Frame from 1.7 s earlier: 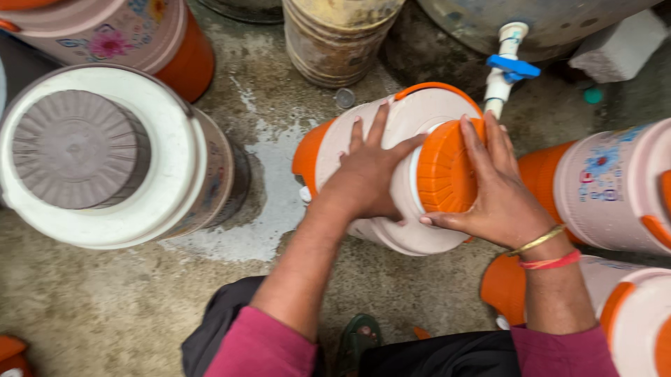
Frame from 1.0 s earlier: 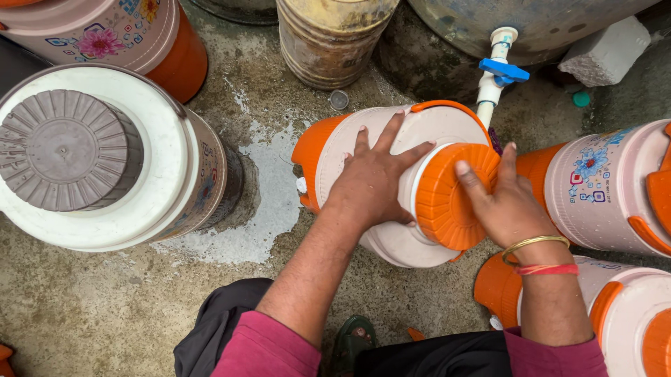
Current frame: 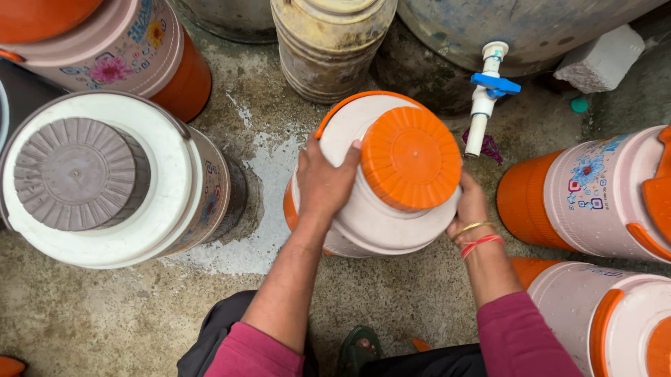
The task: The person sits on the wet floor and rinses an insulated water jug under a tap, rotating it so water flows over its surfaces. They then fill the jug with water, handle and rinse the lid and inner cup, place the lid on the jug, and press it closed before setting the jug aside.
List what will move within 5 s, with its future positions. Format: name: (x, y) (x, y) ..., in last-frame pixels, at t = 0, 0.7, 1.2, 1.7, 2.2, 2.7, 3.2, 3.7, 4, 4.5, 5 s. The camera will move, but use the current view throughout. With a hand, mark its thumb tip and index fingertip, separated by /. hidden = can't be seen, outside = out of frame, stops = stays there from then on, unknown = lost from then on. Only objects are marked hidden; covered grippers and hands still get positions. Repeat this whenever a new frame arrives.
pale pink and orange insulated water jug: (371, 177) (352, 176) stops
orange ribbed screw lid: (412, 158) (440, 170) (434, 191) (428, 185) (418, 171) (417, 169) (424, 176) (420, 182) stops
left hand: (358, 145)/(307, 130) (382, 166)/(346, 119) (391, 157)/(371, 113) (384, 153)/(362, 109) (369, 145)/(344, 101) (365, 143)/(343, 102) (376, 147)/(357, 105) (373, 147)/(355, 105) (374, 148)/(359, 106) (369, 144)/(351, 103) (373, 145)/(358, 104)
right hand: (459, 168)/(438, 164) (457, 182)/(451, 173) (434, 249)/(448, 134) (415, 239)/(437, 131) (406, 238)/(422, 130) (395, 224)/(429, 123) (400, 223)/(451, 120) (406, 240)/(413, 136) (401, 237)/(427, 128) (414, 247)/(427, 127) (405, 235)/(426, 129)

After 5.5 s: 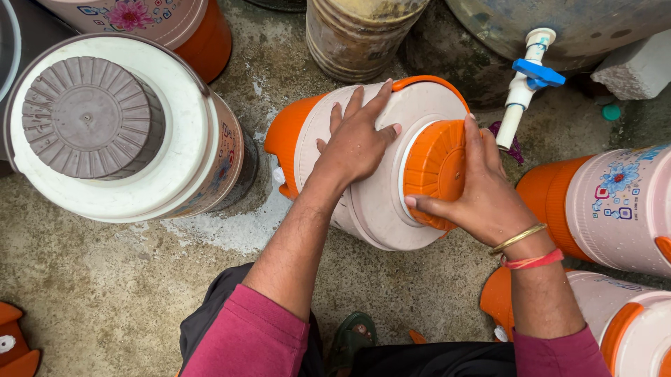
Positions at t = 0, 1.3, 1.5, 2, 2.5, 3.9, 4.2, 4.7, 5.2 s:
orange ribbed screw lid: (443, 174) (458, 191) (448, 189) (467, 160) (449, 159) (443, 169) (437, 172) (438, 165) (444, 157)
left hand: (401, 129)/(391, 83) (422, 138)/(415, 95) (425, 132)/(415, 90) (400, 115)/(380, 75) (405, 120)/(384, 77) (404, 113)/(390, 72) (402, 115)/(390, 74) (397, 115)/(382, 76) (397, 110)/(380, 72)
right hand: (415, 206)/(478, 118) (433, 176)/(502, 141) (421, 222)/(479, 128) (439, 216)/(495, 104) (424, 193)/(470, 106) (411, 210)/(482, 112) (426, 239)/(450, 121) (414, 215)/(463, 116) (417, 215)/(479, 116)

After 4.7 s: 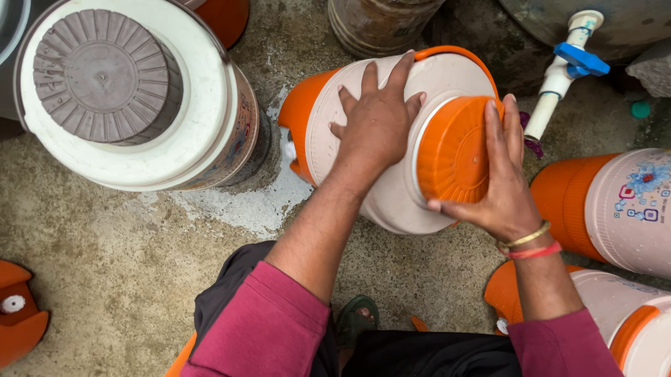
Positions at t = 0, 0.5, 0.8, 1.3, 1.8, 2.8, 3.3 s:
pale pink and orange insulated water jug: (388, 137) (386, 133) (386, 133) (386, 119) (396, 111) (405, 128) (401, 120)
orange ribbed screw lid: (462, 152) (469, 144) (466, 145) (439, 126) (453, 122) (492, 150) (490, 131)
left hand: (424, 97)/(411, 54) (423, 92)/(408, 50) (421, 117)/(399, 54) (390, 94)/(373, 41) (398, 101)/(390, 37) (452, 143)/(454, 69) (442, 131)/(438, 58)
right hand: (432, 202)/(495, 102) (435, 203)/(511, 103) (450, 144)/(496, 87) (407, 191)/(467, 92) (414, 174)/(479, 92) (471, 142)/(526, 139) (450, 170)/(522, 101)

